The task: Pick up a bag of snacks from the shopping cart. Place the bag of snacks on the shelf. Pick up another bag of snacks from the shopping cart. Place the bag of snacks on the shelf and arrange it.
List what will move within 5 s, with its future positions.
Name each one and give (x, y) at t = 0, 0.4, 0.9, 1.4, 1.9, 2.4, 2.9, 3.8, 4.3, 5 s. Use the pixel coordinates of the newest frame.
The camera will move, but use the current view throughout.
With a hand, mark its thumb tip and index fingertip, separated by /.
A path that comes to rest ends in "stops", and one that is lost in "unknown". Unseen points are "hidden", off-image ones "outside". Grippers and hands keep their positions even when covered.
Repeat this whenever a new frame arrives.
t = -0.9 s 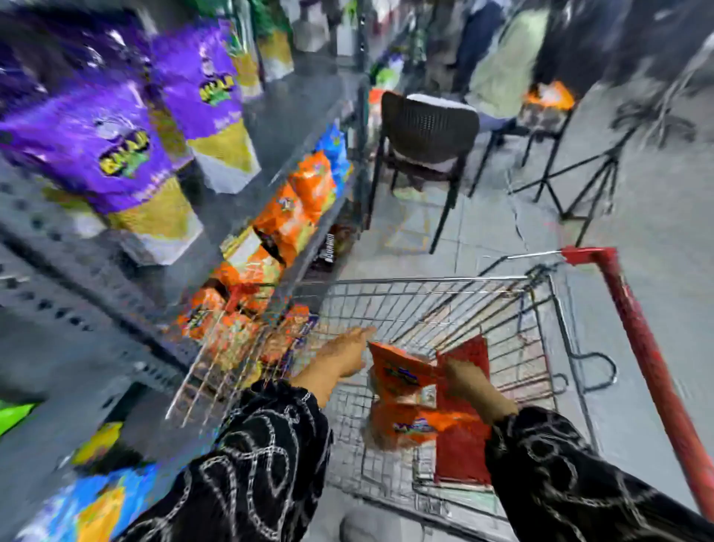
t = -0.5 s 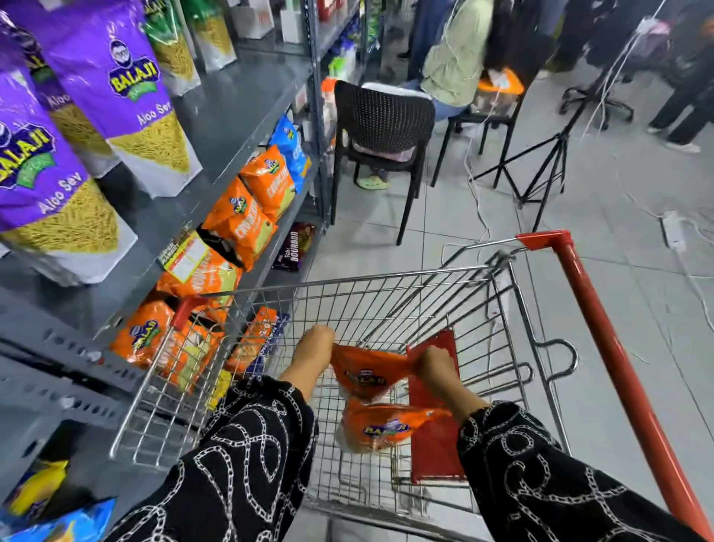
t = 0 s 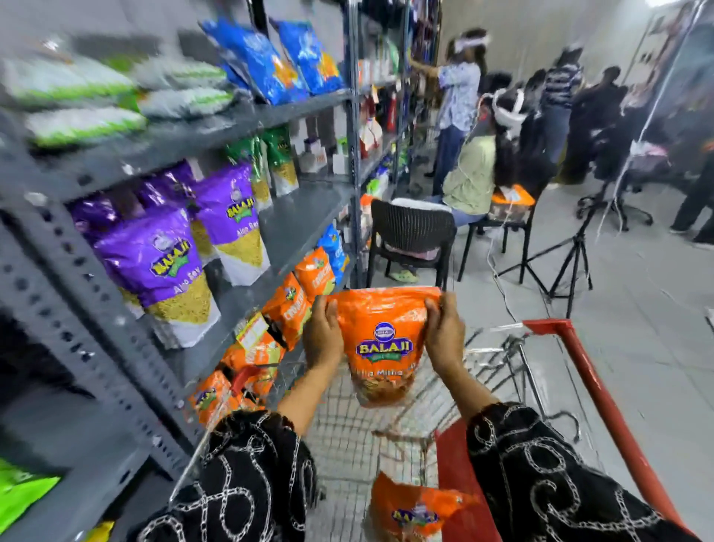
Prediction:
orange Balaji snack bag: (384, 344) (240, 229) hidden hidden hidden hidden hidden hidden hidden hidden
orange Balaji snack bag: (413, 513) (413, 513) (413, 513) (413, 513) (413, 513) (413, 513) (413, 513) (390, 429) (344, 314) hidden
left hand: (332, 303)/(327, 296) (65, 106)/(84, 115) unknown
right hand: (430, 299)/(430, 310) (302, 100)/(303, 118) unknown

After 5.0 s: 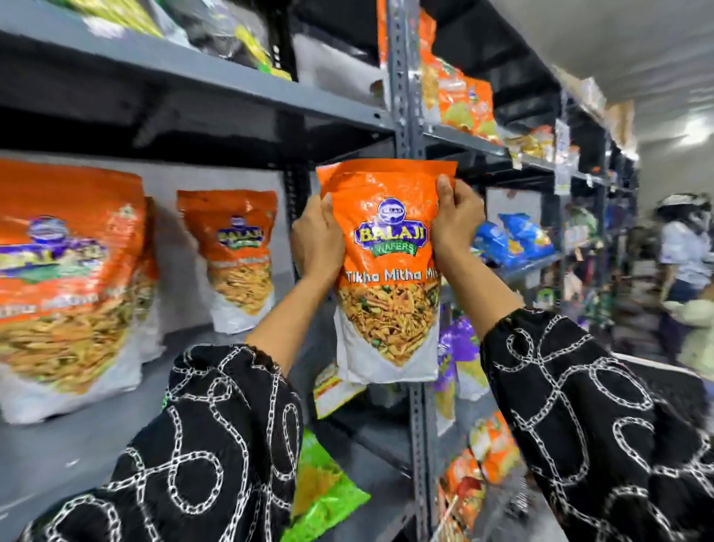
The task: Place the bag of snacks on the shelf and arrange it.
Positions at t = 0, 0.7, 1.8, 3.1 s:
orange Balaji snack bag: (387, 269) (304, 252) (299, 253) (278, 255)
left hand: (324, 196)/(325, 210) (247, 196)/(252, 212) (91, 393)/(28, 387) (294, 329)/(247, 299)
right hand: (443, 178)/(439, 202) (335, 180)/(337, 203) (92, 395)/(144, 324) (275, 324)/(301, 290)

